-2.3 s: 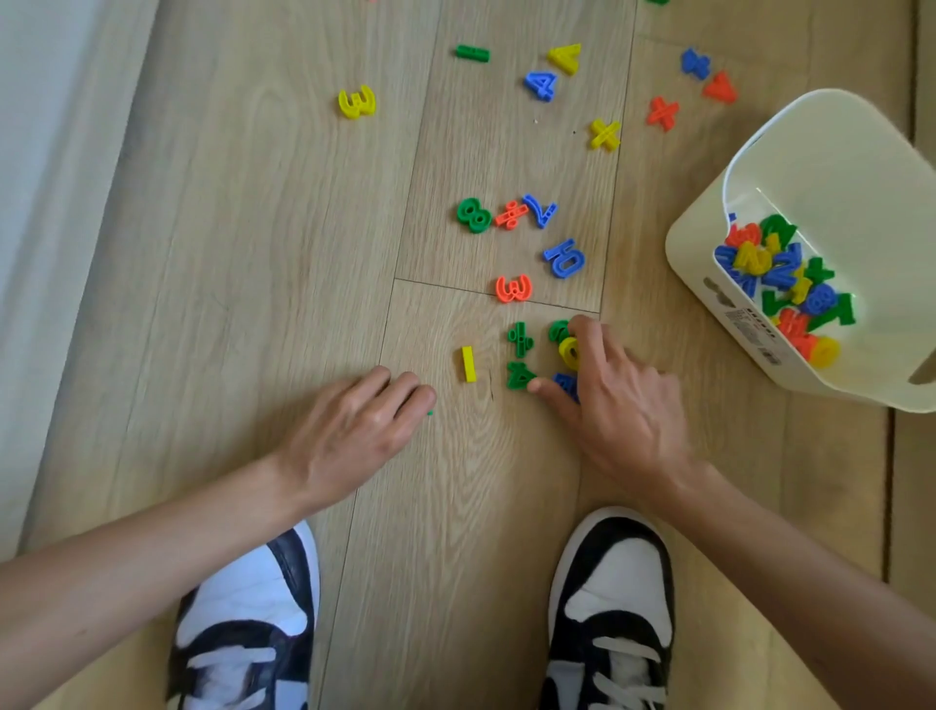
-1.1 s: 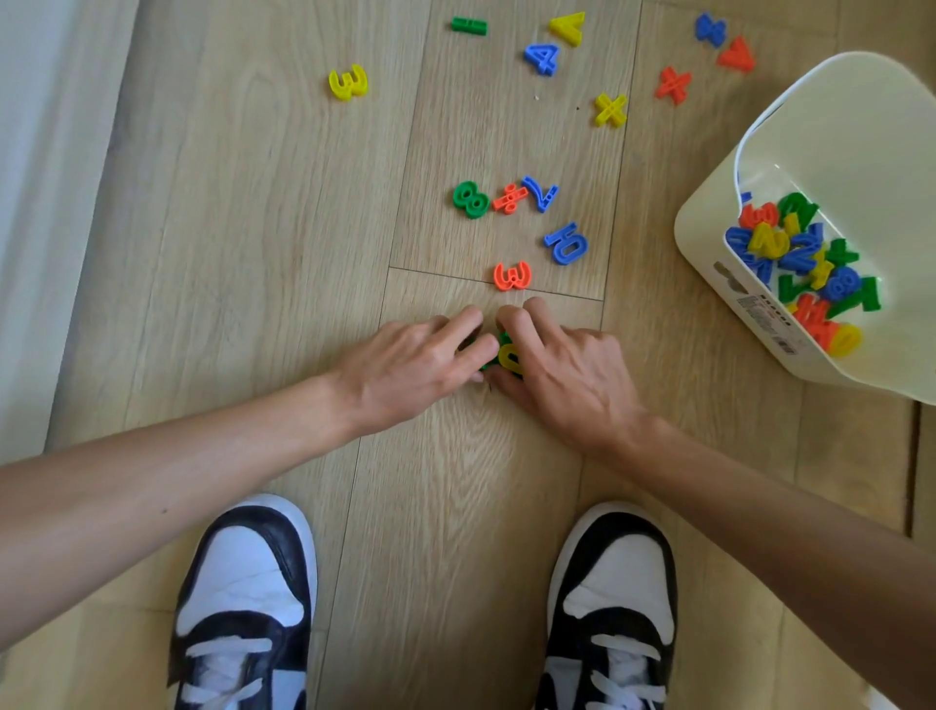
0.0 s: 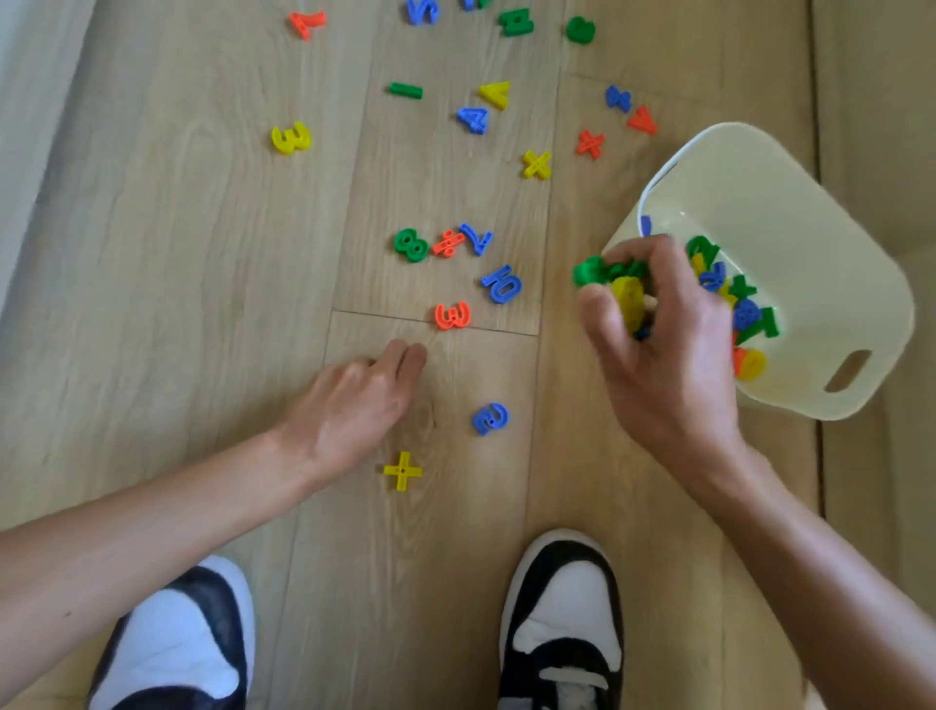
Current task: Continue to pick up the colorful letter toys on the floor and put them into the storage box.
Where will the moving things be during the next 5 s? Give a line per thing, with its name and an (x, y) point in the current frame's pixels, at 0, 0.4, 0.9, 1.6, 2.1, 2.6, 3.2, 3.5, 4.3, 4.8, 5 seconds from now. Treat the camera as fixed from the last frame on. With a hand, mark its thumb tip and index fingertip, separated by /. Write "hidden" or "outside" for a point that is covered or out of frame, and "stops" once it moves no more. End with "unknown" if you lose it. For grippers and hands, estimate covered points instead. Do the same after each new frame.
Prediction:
bunch of green, yellow and blue toys: (623, 290) (762, 278) hidden hidden hidden hidden hidden hidden hidden hidden hidden
small green toy: hidden (416, 362) (787, 260) hidden hidden hidden hidden hidden hidden hidden hidden
yellow plus toy: (402, 470) (402, 470) (402, 470) hidden hidden hidden hidden hidden (384, 234) hidden hidden
blue number 5: (490, 419) (490, 419) (490, 419) (489, 423) (505, 278) (500, 284) (462, 243) (454, 246) (475, 219) (858, 250) hidden
orange number 3: (452, 316) (452, 316) (452, 316) (452, 316) (452, 316) hidden hidden hidden (395, 215) (743, 202) hidden
blue number 10: (502, 284) (502, 284) (502, 284) (502, 284) (516, 279) (508, 288) (469, 246) (462, 251) (481, 225) hidden hidden
orange division sign: (448, 243) (448, 243) (448, 243) (448, 243) (448, 243) (448, 243) (448, 243) (426, 256) (451, 215) (829, 229) hidden
blue number 7: (477, 239) (477, 239) (477, 239) (477, 239) (477, 239) (477, 239) (452, 243) (447, 244) (468, 215) hidden hidden
left hand: (393, 386)/(409, 361) (418, 366)/(409, 352) (832, 177)/(808, 224) (470, 408)/(452, 390) (398, 477)/(425, 449) (449, 309)/(454, 296) (428, 263)/(419, 232) (427, 269)/(410, 241) (411, 216)/(406, 233) (771, 228)/(731, 249) (871, 183)/(776, 203)
right hand: (594, 283)/(608, 271) (758, 247)/(759, 279) (885, 260)/(850, 285) (491, 436)/(473, 399) (499, 286)/(519, 266) (498, 287)/(509, 272) (446, 260)/(462, 224) (445, 241)/(442, 230) (455, 222)/(453, 202) (806, 245)/(813, 231) (822, 261)/(816, 243)

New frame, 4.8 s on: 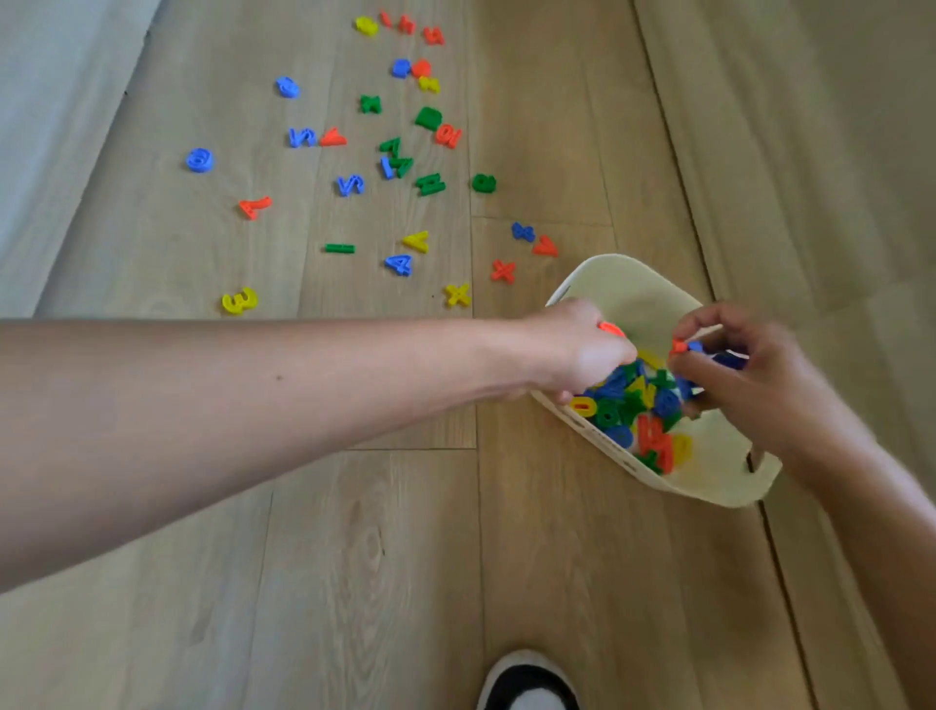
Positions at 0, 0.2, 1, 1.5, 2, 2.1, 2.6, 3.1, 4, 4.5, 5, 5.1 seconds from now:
yellow number 3: (238, 300) (238, 300) (238, 300) (238, 300) (238, 300) (238, 300) (251, 300) (326, 242) (344, 228) hidden hidden hidden
green bar toy: (339, 249) (339, 249) (339, 249) (339, 249) (339, 249) (339, 249) (339, 249) (339, 249) (357, 247) (369, 246) (371, 272) (369, 275)
blue number 4: (399, 265) (399, 265) (399, 265) (399, 265) (399, 265) (399, 265) (399, 265) (403, 264) (356, 205) (363, 244) (363, 274) (363, 276)
yellow V-shaped toy: (417, 242) (417, 242) (417, 242) (417, 242) (417, 242) (417, 242) (417, 242) (403, 253) (359, 197) (369, 238) (370, 268) (369, 271)
left hand: (635, 349)/(615, 364) (702, 308)/(649, 319) (328, 202)/(335, 217) (347, 191)/(356, 196) (315, 165)/(322, 169) (306, 156)/(312, 159) (263, 332)/(253, 289) (327, 257)/(336, 226) (358, 216)/(374, 212) (381, 217)/(379, 229) (384, 248)/(383, 260) (382, 250)/(383, 262)
right hand: (675, 355)/(675, 345) (693, 366)/(685, 351) (439, 202)/(435, 195) (414, 210)/(406, 197) (357, 194)/(357, 172) (368, 208)/(370, 184) (407, 282)/(413, 241) (399, 264)/(399, 237) (356, 211)/(352, 188) (445, 276)/(476, 228) (449, 292)/(467, 264) (465, 287)/(468, 262)

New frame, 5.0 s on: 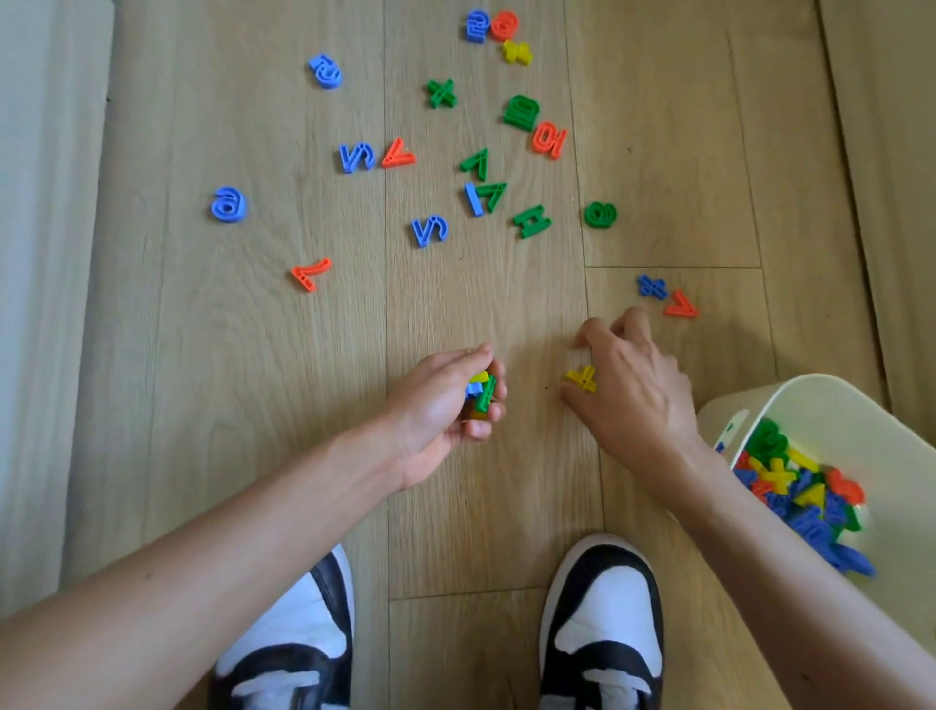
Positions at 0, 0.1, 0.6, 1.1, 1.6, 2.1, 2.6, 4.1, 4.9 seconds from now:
green bar toy: (487, 392) (485, 397) (503, 401) (509, 394) (515, 387) (505, 382) (484, 326) (444, 261) hidden
blue number 4: (474, 389) (473, 392) (479, 406) (487, 398) (495, 390) (488, 383) hidden hidden hidden
yellow X toy: (582, 379) (589, 374) (597, 375) (493, 400) (488, 410) (478, 406) (450, 365) (421, 297) (810, 493)
orange X toy: hidden hidden hidden (510, 377) (498, 373) (489, 364) hidden hidden hidden
blue division sign: (652, 287) (652, 287) (652, 287) (652, 287) (652, 287) (636, 296) (438, 330) (414, 266) (889, 480)
orange V-shaped toy: (680, 305) (680, 305) (680, 305) (680, 305) (680, 305) (660, 298) (461, 321) (434, 260) (880, 498)
green H-shaped toy: (531, 221) (531, 221) (531, 221) (531, 221) (531, 221) (531, 221) (531, 221) (498, 184) outside
cluster of green V toys and blue bar: (481, 187) (481, 187) (481, 187) (481, 187) (481, 187) (481, 187) (481, 187) (485, 183) outside
left hand: (497, 350)/(502, 376) (494, 353)/(502, 378) (493, 353)/(516, 382) (493, 320)/(556, 350) (510, 345)/(522, 371) (498, 341)/(514, 366) (468, 286)/(488, 305) (436, 218)/(450, 245) outside/(934, 504)
right hand: (565, 381)/(586, 342) (586, 375)/(588, 338) (605, 378)/(597, 366) (497, 407)/(493, 395) (665, 309)/(669, 261) (654, 301)/(640, 291) (471, 332)/(436, 303) (482, 195)/(482, 170) outside

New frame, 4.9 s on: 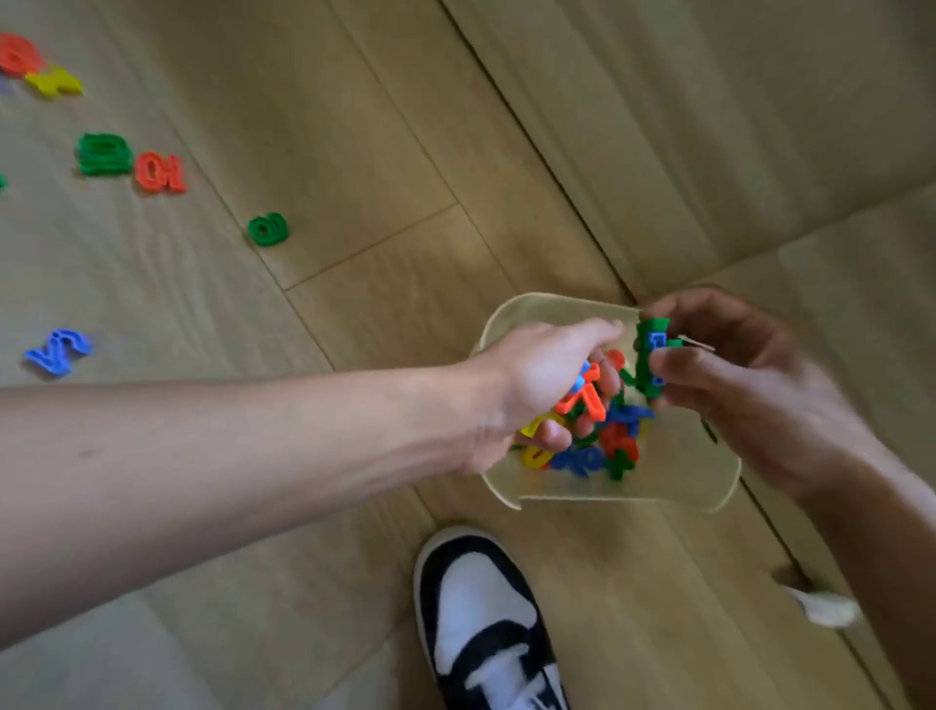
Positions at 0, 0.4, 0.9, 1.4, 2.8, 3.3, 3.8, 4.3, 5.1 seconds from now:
green H-shaped toy: (651, 359) (623, 419) hidden hidden hidden hidden hidden hidden hidden
cluster of green V toys and blue bar: (655, 348) (636, 422) hidden hidden hidden hidden hidden hidden hidden
blue number 2: (58, 351) (58, 351) (58, 351) (58, 351) outside outside outside outside hidden
orange V-shaped toy: outside outside outside outside outside outside outside outside (23, 306)
left hand: (618, 326)/(611, 388) (601, 320)/(602, 356) (361, 231)/(380, 260) outside outside outside outside outside outside
right hand: (648, 368)/(647, 330) (655, 417)/(659, 395) (456, 265)/(455, 255) (81, 363)/(17, 346) outside outside outside outside (234, 236)/(202, 192)

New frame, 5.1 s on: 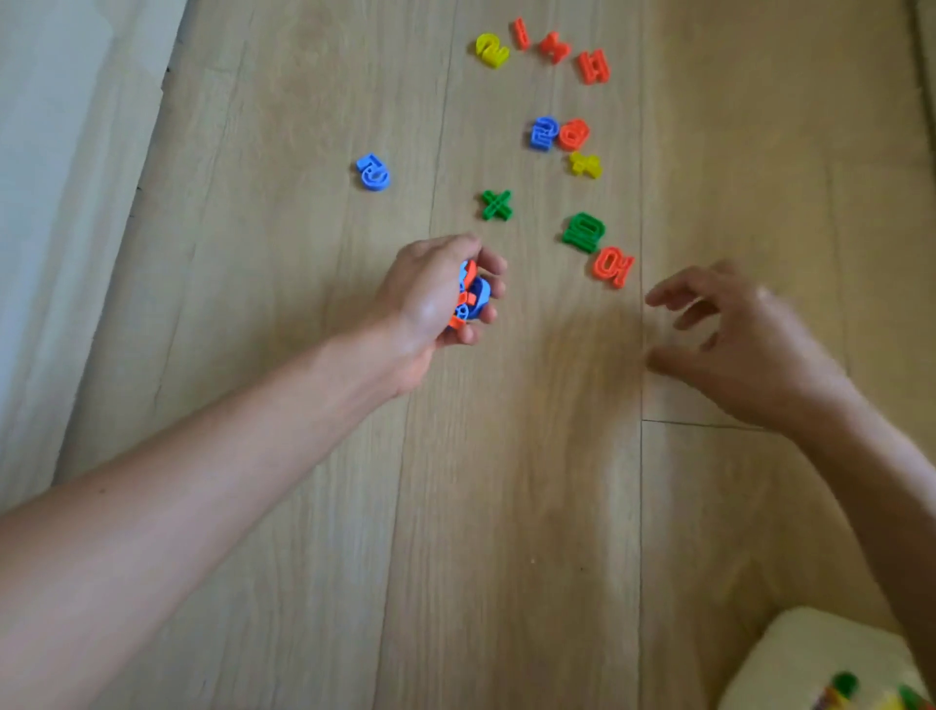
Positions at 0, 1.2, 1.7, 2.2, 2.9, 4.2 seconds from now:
blue number 6: (478, 297) (538, 309) (724, 402) hidden hidden hidden
orange V-shaped toy: (461, 312) (497, 355) (646, 427) hidden hidden hidden
green number 9: hidden (511, 312) (682, 385) hidden hidden hidden
green number 10: (584, 231) (580, 240) (840, 338) outside hidden hidden
orange number 10: (611, 265) (609, 255) (828, 419) outside hidden hidden
left hand: (476, 248)/(501, 271) (527, 263)/(550, 299) (715, 326)/(736, 379) outside (839, 290)/(791, 342) (424, 89)/(403, 71)
right hand: (645, 355)/(649, 308) (584, 253)/(588, 212) (837, 368)/(828, 326) outside outside (532, 80)/(540, 50)

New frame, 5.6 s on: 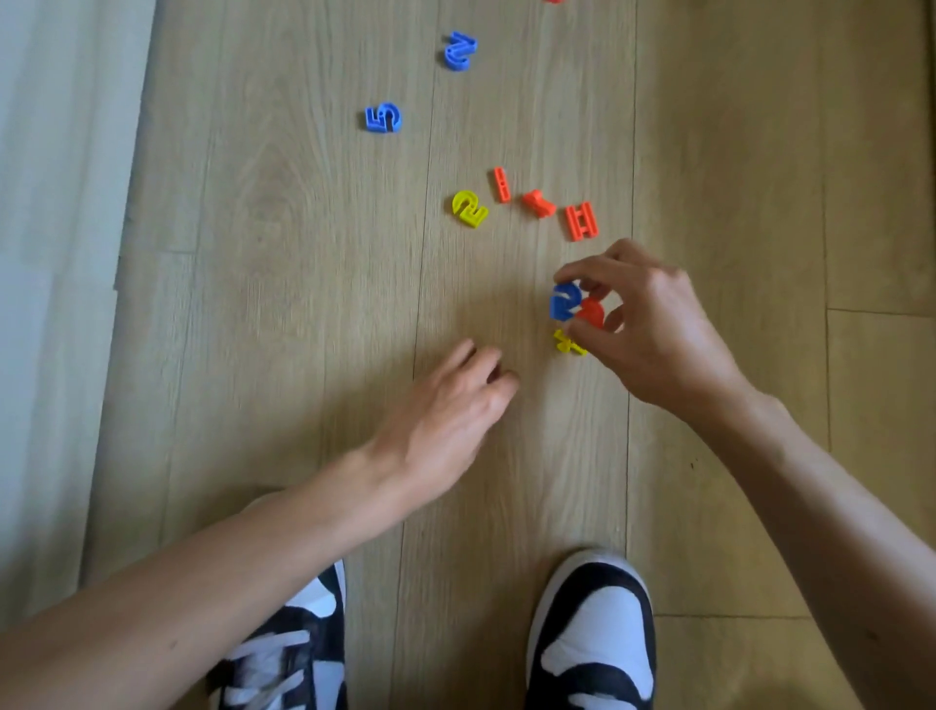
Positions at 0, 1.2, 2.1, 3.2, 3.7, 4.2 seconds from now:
cluster of blue, orange and yellow toys: (578, 312) (483, 295) hidden (460, 214) (419, 171) (362, 59)
yellow number 2: (469, 208) (469, 208) hidden hidden (433, 110) outside
pair of orange symbol toys: (562, 214) (562, 214) (555, 210) (475, 172) (427, 136) (362, 17)
left hand: (475, 409)/(501, 392) (503, 271)/(527, 268) (489, 199)/(471, 167) (455, 126)/(513, 157) (422, 73)/(464, 103) outside
right hand: (576, 316)/(555, 275) (488, 320)/(446, 269) (554, 198)/(552, 192) (482, 177)/(458, 163) (476, 88)/(457, 72) outside

